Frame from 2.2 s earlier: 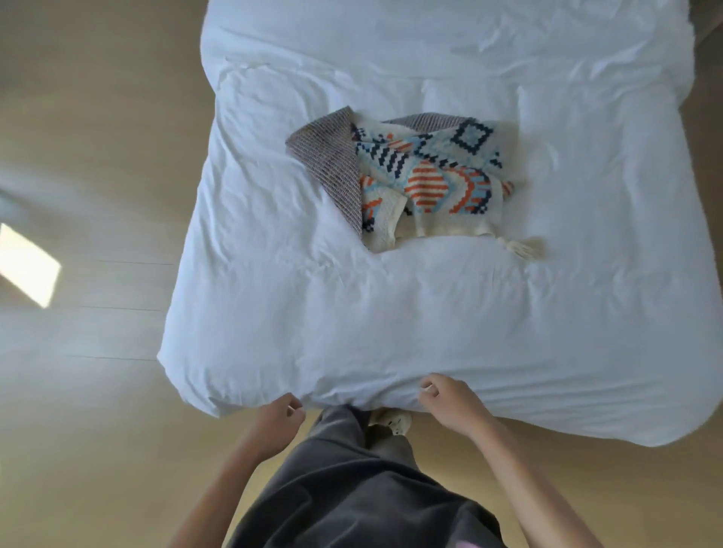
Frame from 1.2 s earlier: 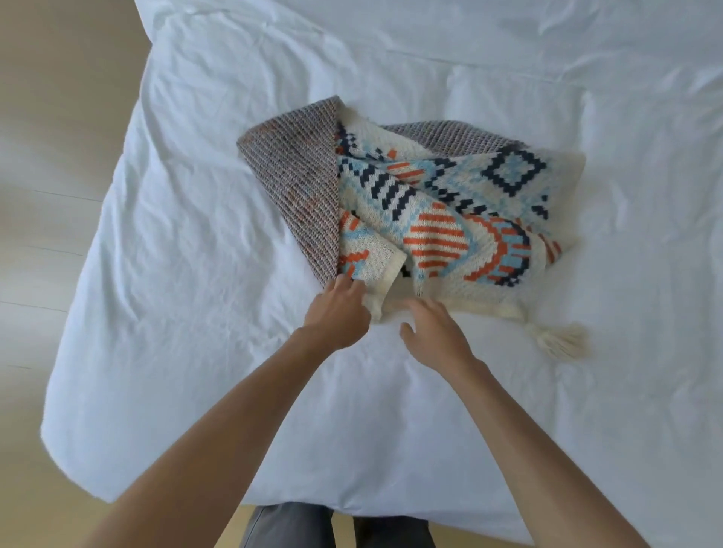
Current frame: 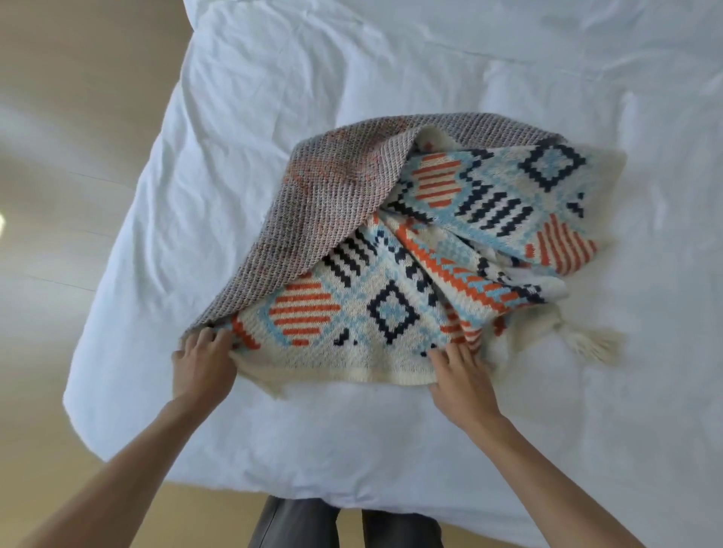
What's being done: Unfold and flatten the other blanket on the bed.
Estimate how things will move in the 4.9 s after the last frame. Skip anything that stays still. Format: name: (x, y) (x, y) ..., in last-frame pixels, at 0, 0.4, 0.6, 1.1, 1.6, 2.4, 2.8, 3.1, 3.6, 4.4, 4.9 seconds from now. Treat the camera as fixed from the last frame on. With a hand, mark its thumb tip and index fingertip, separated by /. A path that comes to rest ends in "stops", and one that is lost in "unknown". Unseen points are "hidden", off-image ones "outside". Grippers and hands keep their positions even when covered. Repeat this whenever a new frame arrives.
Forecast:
patterned knit blanket with tassels: (401, 243) (391, 253) (386, 254) (385, 263) (384, 261) (389, 268) (375, 252) (374, 241) (370, 250) (411, 267) (433, 263)
left hand: (220, 360)/(224, 346) (219, 378)/(214, 360) (177, 364)/(180, 341) (222, 364)/(205, 343) (177, 364)/(171, 337) (226, 305)/(182, 275) (190, 290)/(180, 288) (229, 259)/(207, 238) (188, 245)/(181, 246) (270, 182)/(278, 159) (381, 296)/(380, 296)
right hand: (442, 393)/(435, 367) (410, 382)/(404, 378) (374, 387)/(370, 391) (378, 321)/(366, 306) (412, 336)/(417, 294) (387, 220)/(353, 178) (345, 133)/(340, 126) (328, 98)/(313, 86) (389, 160)/(381, 108) (508, 261)/(523, 261) (503, 282)/(511, 255)

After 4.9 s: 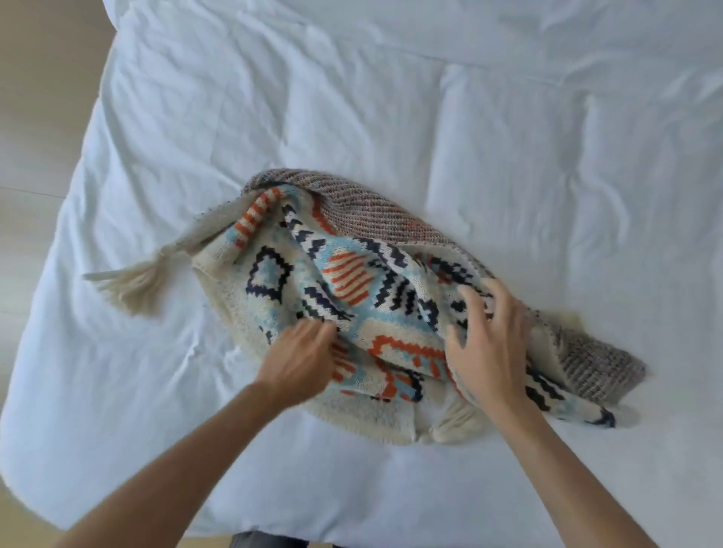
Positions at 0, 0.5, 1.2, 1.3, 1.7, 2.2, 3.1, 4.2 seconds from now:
patterned knit blanket with tassels: (390, 299) (391, 314) (358, 339) (349, 339) (324, 327) (253, 329) (267, 318) (298, 328)
left hand: (335, 340)/(335, 338) (313, 389)/(333, 365) (172, 445)/(170, 440) (185, 443)/(172, 443) (215, 464)/(214, 438) (96, 459)/(96, 460) (77, 427)/(67, 423) (197, 274)/(177, 277)
right hand: (462, 320)/(470, 292) (384, 423)/(381, 402) (257, 355)/(228, 340) (239, 331)/(206, 318) (229, 333)/(215, 332) (164, 305)/(115, 283) (135, 302)/(127, 300) (282, 246)/(279, 228)

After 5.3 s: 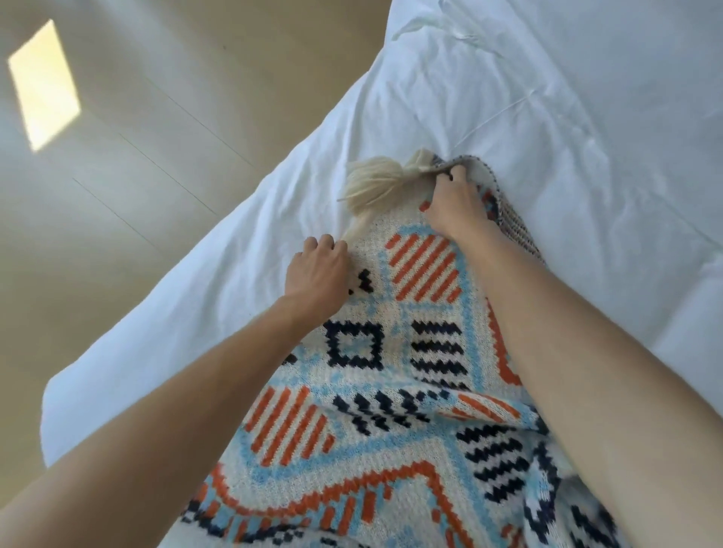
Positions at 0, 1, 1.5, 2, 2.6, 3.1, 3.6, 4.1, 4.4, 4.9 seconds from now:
patterned knit blanket with tassels: (446, 401) (442, 402) (450, 429) (450, 487) (509, 547) outside outside (659, 515) (659, 515) outside
left hand: (337, 259)/(337, 253) (373, 431)/(373, 424) outside outside outside outside/(659, 544) outside outside outside outside
right hand: (432, 207)/(441, 182) (444, 487)/(434, 458) outside outside outside outside outside outside outside outside

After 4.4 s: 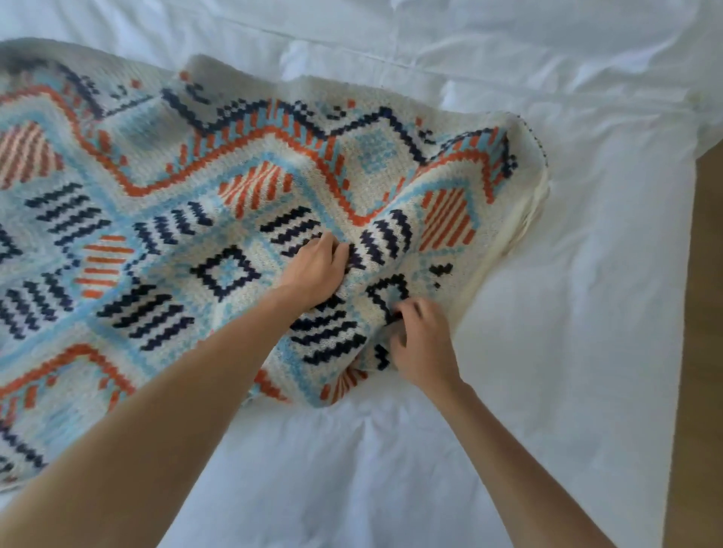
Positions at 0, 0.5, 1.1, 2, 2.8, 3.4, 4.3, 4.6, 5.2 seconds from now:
patterned knit blanket with tassels: (226, 271) (214, 287) (222, 315) (215, 318) (224, 327) (230, 346) (240, 356) (243, 360) (246, 339)
left hand: (347, 239)/(337, 255) (226, 392)/(223, 379) (274, 414)/(278, 413) (301, 441)/(293, 403) (323, 532)/(332, 490) outside/(364, 538) (367, 502)/(374, 480) (379, 539)/(403, 513) outside/(401, 533)
right hand: (396, 335)/(395, 310) (385, 367)/(389, 373) (423, 452)/(420, 426) (386, 436)/(404, 395) outside/(469, 535) (443, 538)/(441, 532) (495, 516)/(505, 477) outside outside

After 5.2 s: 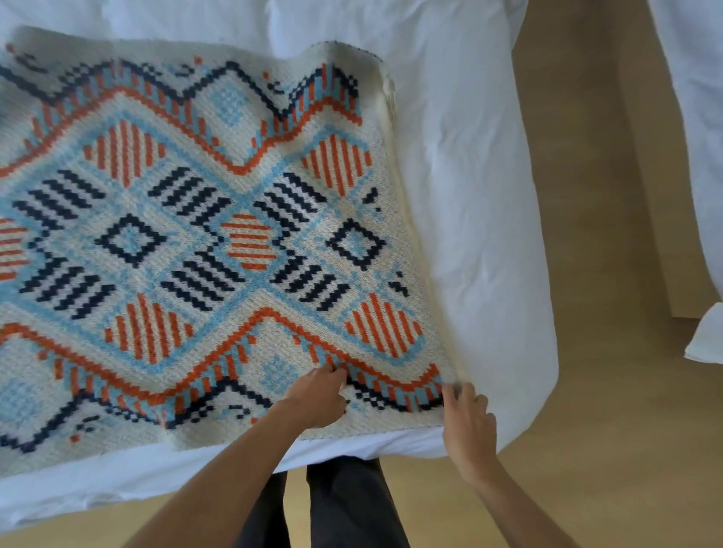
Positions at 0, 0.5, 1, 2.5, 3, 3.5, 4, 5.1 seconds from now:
patterned knit blanket with tassels: (131, 240) (132, 239) (132, 252) (132, 252) (132, 252) (137, 238) (123, 246) outside
left hand: (337, 389)/(344, 380) (332, 379)/(340, 372) (332, 281)/(338, 273) (352, 119)/(350, 87) (334, 224)/(338, 205) (366, 332)/(375, 307) (369, 280)/(353, 279) outside
right hand: (459, 439)/(456, 411) (480, 465)/(467, 408) (427, 320)/(430, 294) (359, 132)/(367, 115) (406, 268)/(412, 241) (436, 373)/(444, 375) (333, 383)/(327, 378) outside

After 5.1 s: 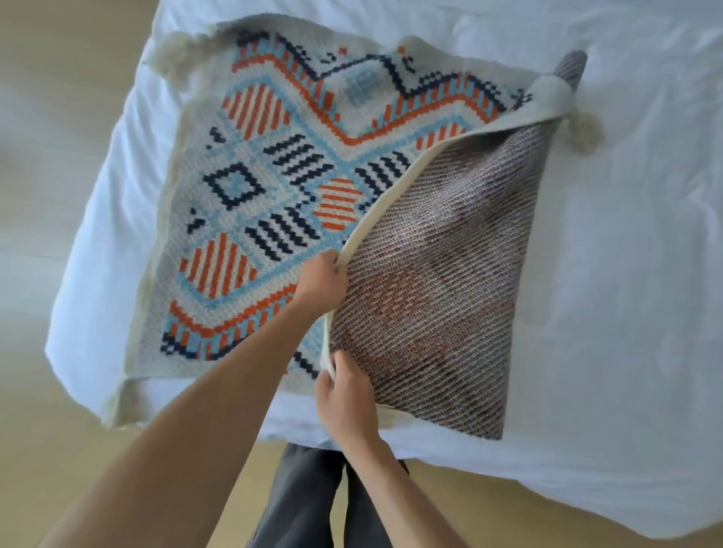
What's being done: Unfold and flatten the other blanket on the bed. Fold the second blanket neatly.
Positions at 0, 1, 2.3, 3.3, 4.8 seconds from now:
patterned knit blanket with tassels: (356, 232) (278, 218) (266, 207) (266, 207) (332, 213)
left hand: (339, 264)/(342, 275) (163, 248)/(162, 262) outside outside (192, 13)/(214, 30)
right hand: (325, 369)/(329, 376) (139, 350)/(146, 339) outside (10, 69)/(32, 85) (202, 109)/(212, 106)

